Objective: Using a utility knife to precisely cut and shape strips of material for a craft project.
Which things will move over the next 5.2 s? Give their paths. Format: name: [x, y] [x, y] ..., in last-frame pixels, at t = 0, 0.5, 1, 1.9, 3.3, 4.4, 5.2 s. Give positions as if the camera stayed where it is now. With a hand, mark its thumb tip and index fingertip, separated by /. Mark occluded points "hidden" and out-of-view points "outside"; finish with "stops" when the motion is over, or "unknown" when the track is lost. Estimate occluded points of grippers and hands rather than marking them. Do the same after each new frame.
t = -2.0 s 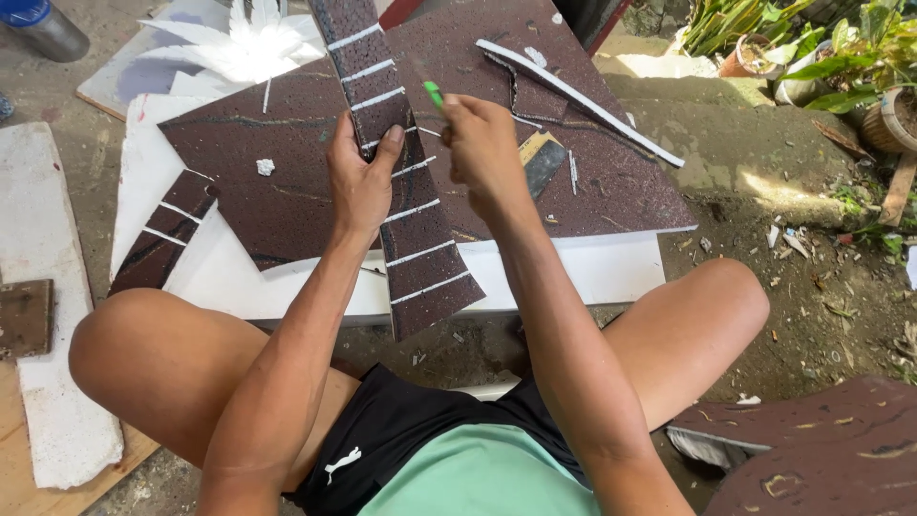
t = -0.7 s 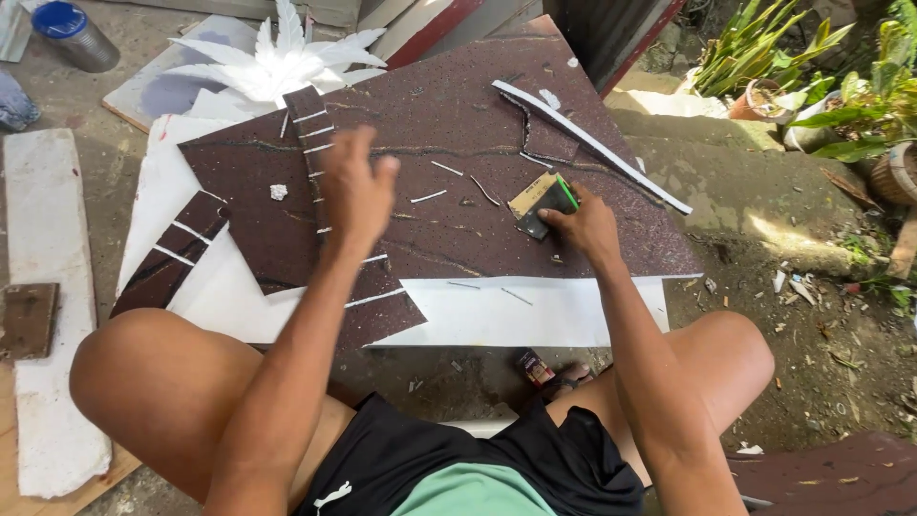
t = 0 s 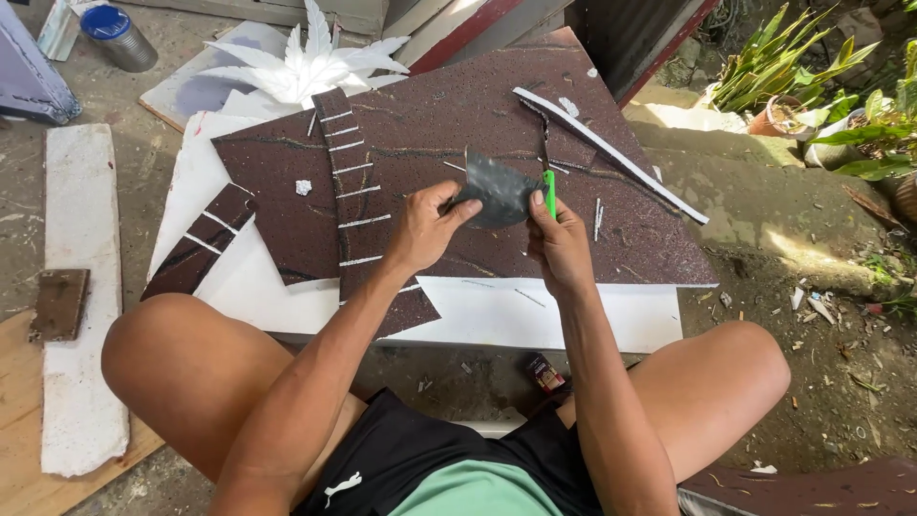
green utility knife: [550, 191] [556, 187] [531, 193] [508, 238] [524, 251] [528, 283] [525, 262]
dark folded sandpaper piece: [497, 192] [495, 209] [487, 230] [481, 231] [477, 259] stops
left hand: [476, 201]/[470, 212] [483, 191]/[450, 162] [475, 219]/[477, 224] [460, 234]/[453, 233] [485, 277]/[474, 235] [484, 300]/[476, 233] [503, 250]/[482, 230]
right hand: [538, 194]/[535, 215] [536, 195]/[535, 210] [509, 207]/[519, 205] [509, 244]/[491, 226] [524, 255]/[506, 243] [520, 281]/[489, 274] [530, 232]/[526, 236]

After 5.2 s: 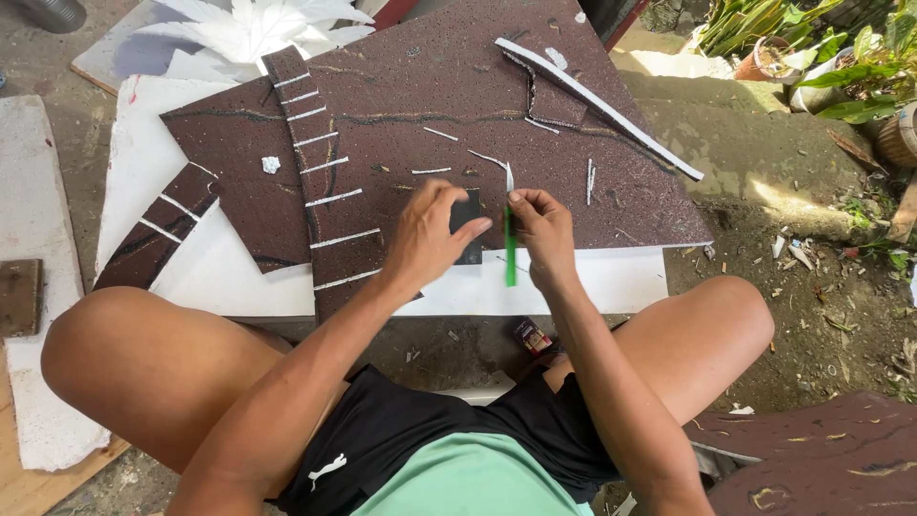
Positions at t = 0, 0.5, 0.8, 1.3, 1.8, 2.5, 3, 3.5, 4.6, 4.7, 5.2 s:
green utility knife: [510, 229] [424, 190] [443, 190] [459, 200] [463, 200] [456, 196] [453, 195] [461, 183] [475, 194] [480, 196] [539, 213]
dark folded sandpaper piece: [464, 226] [458, 242] [516, 213] [555, 235] [497, 194] [529, 158] [506, 154] [511, 176] [505, 186] [502, 182] [513, 186]
left hand: [487, 218]/[464, 197] [426, 191]/[429, 181] [446, 194]/[454, 191] [459, 205]/[469, 194] [463, 210]/[471, 191] [458, 195]/[468, 182] [456, 191]/[459, 169] [462, 185]/[462, 159] [482, 193]/[474, 184] [487, 190]/[478, 180] [508, 189]/[510, 160]
right hand: [514, 198]/[510, 201] [455, 247]/[462, 188] [518, 213]/[526, 211] [559, 244]/[568, 217] [485, 170]/[494, 182] [519, 139]/[526, 148] [515, 173]/[500, 135] [510, 165]/[516, 153] [504, 188]/[515, 174] [503, 189]/[505, 186] [535, 169]/[527, 177]

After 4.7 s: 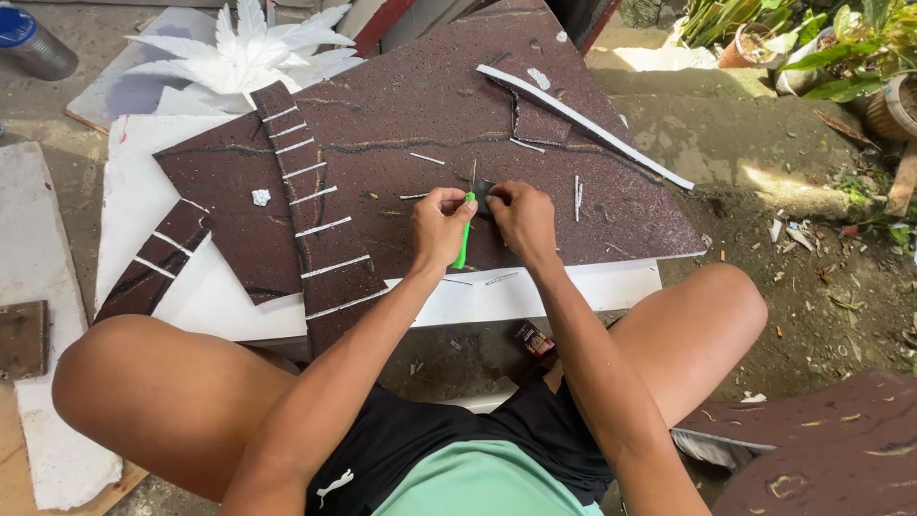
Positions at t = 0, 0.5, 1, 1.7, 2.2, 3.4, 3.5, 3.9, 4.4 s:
green utility knife: [467, 212] [527, 225] [554, 222] [522, 211] [520, 207] [501, 230] [514, 215] [530, 219] [486, 217]
dark folded sandpaper piece: [487, 198] [499, 200] [496, 183] [450, 202] [453, 208] [459, 210] [457, 210] [451, 204] [451, 203]
left hand: [474, 206]/[464, 197] [494, 203]/[494, 174] [494, 189]/[481, 173] [453, 200]/[453, 195] [455, 206]/[452, 200] [457, 207]/[457, 200] [456, 206]/[456, 200] [450, 200]/[453, 195] [446, 200]/[445, 195]
right hand: [489, 204]/[490, 201] [519, 183]/[512, 190] [555, 183]/[544, 186] [509, 210]/[498, 198] [519, 210]/[501, 199] [503, 234]/[473, 231] [513, 222]/[488, 218] [526, 215]/[513, 206] [474, 209]/[479, 232]

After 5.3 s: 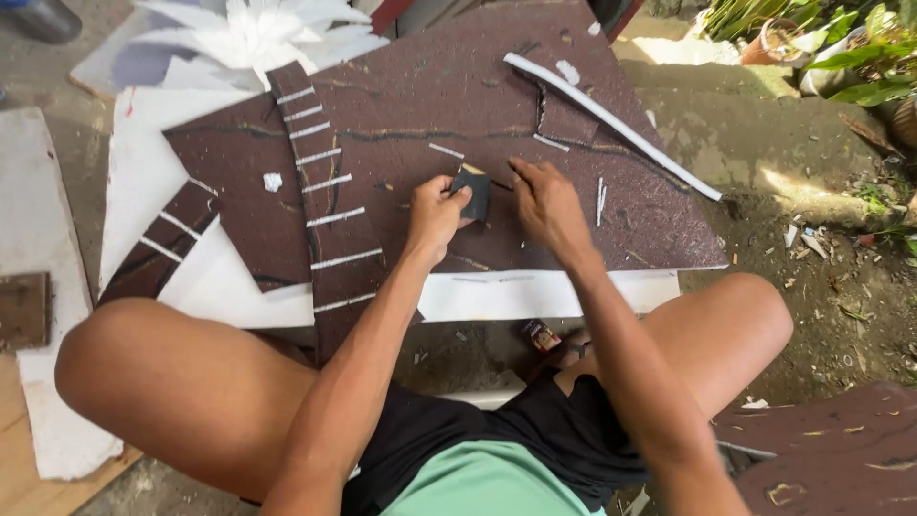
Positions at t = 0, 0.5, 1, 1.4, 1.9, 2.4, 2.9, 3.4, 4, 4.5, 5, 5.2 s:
green utility knife: [533, 189] [552, 188] [527, 209] [537, 208] [565, 187] [537, 206] [543, 203] [549, 207] [504, 201] [503, 198] [539, 142] [584, 164]
dark folded sandpaper piece: [471, 193] [475, 198] [476, 198] [478, 199] [478, 198] [480, 200] [477, 203] [473, 195] [465, 186] [464, 186] [464, 201] [507, 183]
left hand: [466, 188]/[466, 185] [472, 193]/[471, 189] [475, 195]/[472, 192] [473, 193]/[471, 192] [474, 193]/[471, 192] [473, 195]/[471, 196] [474, 196]/[472, 195] [469, 189]/[467, 186] [461, 184]/[464, 173] [461, 188]/[466, 177] [462, 197]/[463, 186] [527, 162]/[500, 154]
right hand: [518, 181]/[510, 167] [541, 189]/[520, 184] [518, 215]/[498, 214] [533, 215]/[508, 214] [551, 193]/[533, 190] [530, 218]/[500, 214] [535, 210]/[509, 206] [542, 201]/[536, 194] [489, 195]/[491, 209] [484, 194]/[489, 211] [523, 131]/[517, 150] [601, 101]/[589, 120]

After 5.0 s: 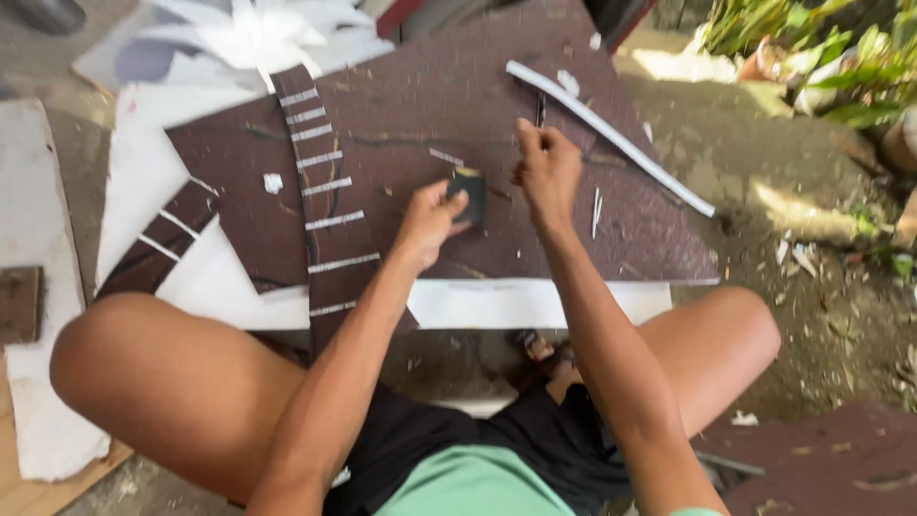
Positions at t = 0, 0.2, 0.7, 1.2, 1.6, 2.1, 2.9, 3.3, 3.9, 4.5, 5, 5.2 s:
long brown foam strip with white stripes: [331, 202] [331, 202] [329, 176] [385, 187] [404, 175] [399, 167] [406, 170] [403, 164] [401, 163] [399, 164] [382, 155] [385, 148]
green utility knife: [542, 140] [586, 163] [534, 178] [479, 168] [472, 171] [438, 178] [444, 173] [471, 200] [453, 211] [444, 191] [465, 184] [457, 191]
dark folded sandpaper piece: [466, 198] [509, 181] [523, 185] [540, 190] stops
left hand: [463, 194]/[465, 183] [529, 160]/[502, 152] [344, 135]/[275, 110] [393, 146]/[383, 129] [408, 140]/[405, 140] [400, 135]/[399, 134] [402, 134]/[402, 136] [400, 133]/[399, 128] [398, 131]/[394, 124] [400, 132]/[397, 125] [379, 116]/[375, 108] [386, 115]/[375, 105]
right hand: [526, 129]/[519, 148] [605, 100]/[592, 119] [531, 191]/[522, 151] [484, 185]/[480, 151] [480, 195]/[471, 166] [450, 200]/[447, 175] [456, 190]/[456, 178] [488, 210]/[474, 189] [470, 217]/[454, 192] [466, 193]/[446, 173] [451, 194]/[462, 183] [428, 207]/[451, 187]

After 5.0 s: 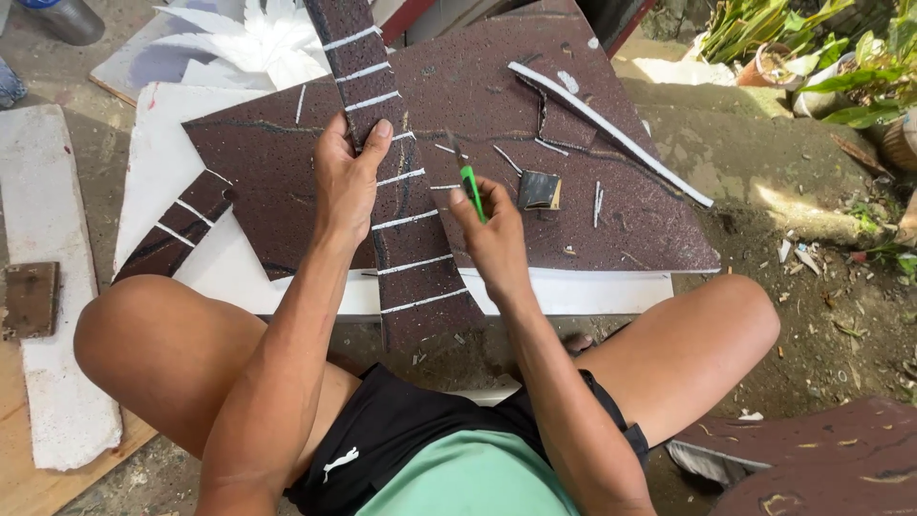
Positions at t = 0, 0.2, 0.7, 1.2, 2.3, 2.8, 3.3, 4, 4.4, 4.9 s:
long brown foam strip with white stripes: [391, 158] [395, 152] [387, 134] [387, 137] [388, 135] [385, 134] [380, 133] [384, 117] stops
green utility knife: [470, 188] [462, 194] [453, 172] [431, 172] [444, 207] [438, 196] [476, 187] [457, 173] [463, 166] [442, 169]
left hand: [389, 122]/[385, 116] [396, 121]/[385, 113] [406, 132]/[393, 130] [401, 134]/[392, 131] [400, 131]/[392, 130] [399, 131]/[389, 128] [395, 136]/[388, 119] [412, 145]/[396, 139] [408, 141]/[393, 136] [409, 137]/[395, 137]
right hand: [457, 197]/[467, 188] [434, 209]/[456, 192] [452, 190]/[452, 157] [441, 191]/[432, 165] [461, 209]/[448, 189] [457, 197]/[442, 182] [492, 184]/[480, 166] [459, 195]/[457, 172] [469, 193]/[469, 161] [454, 200]/[448, 166]

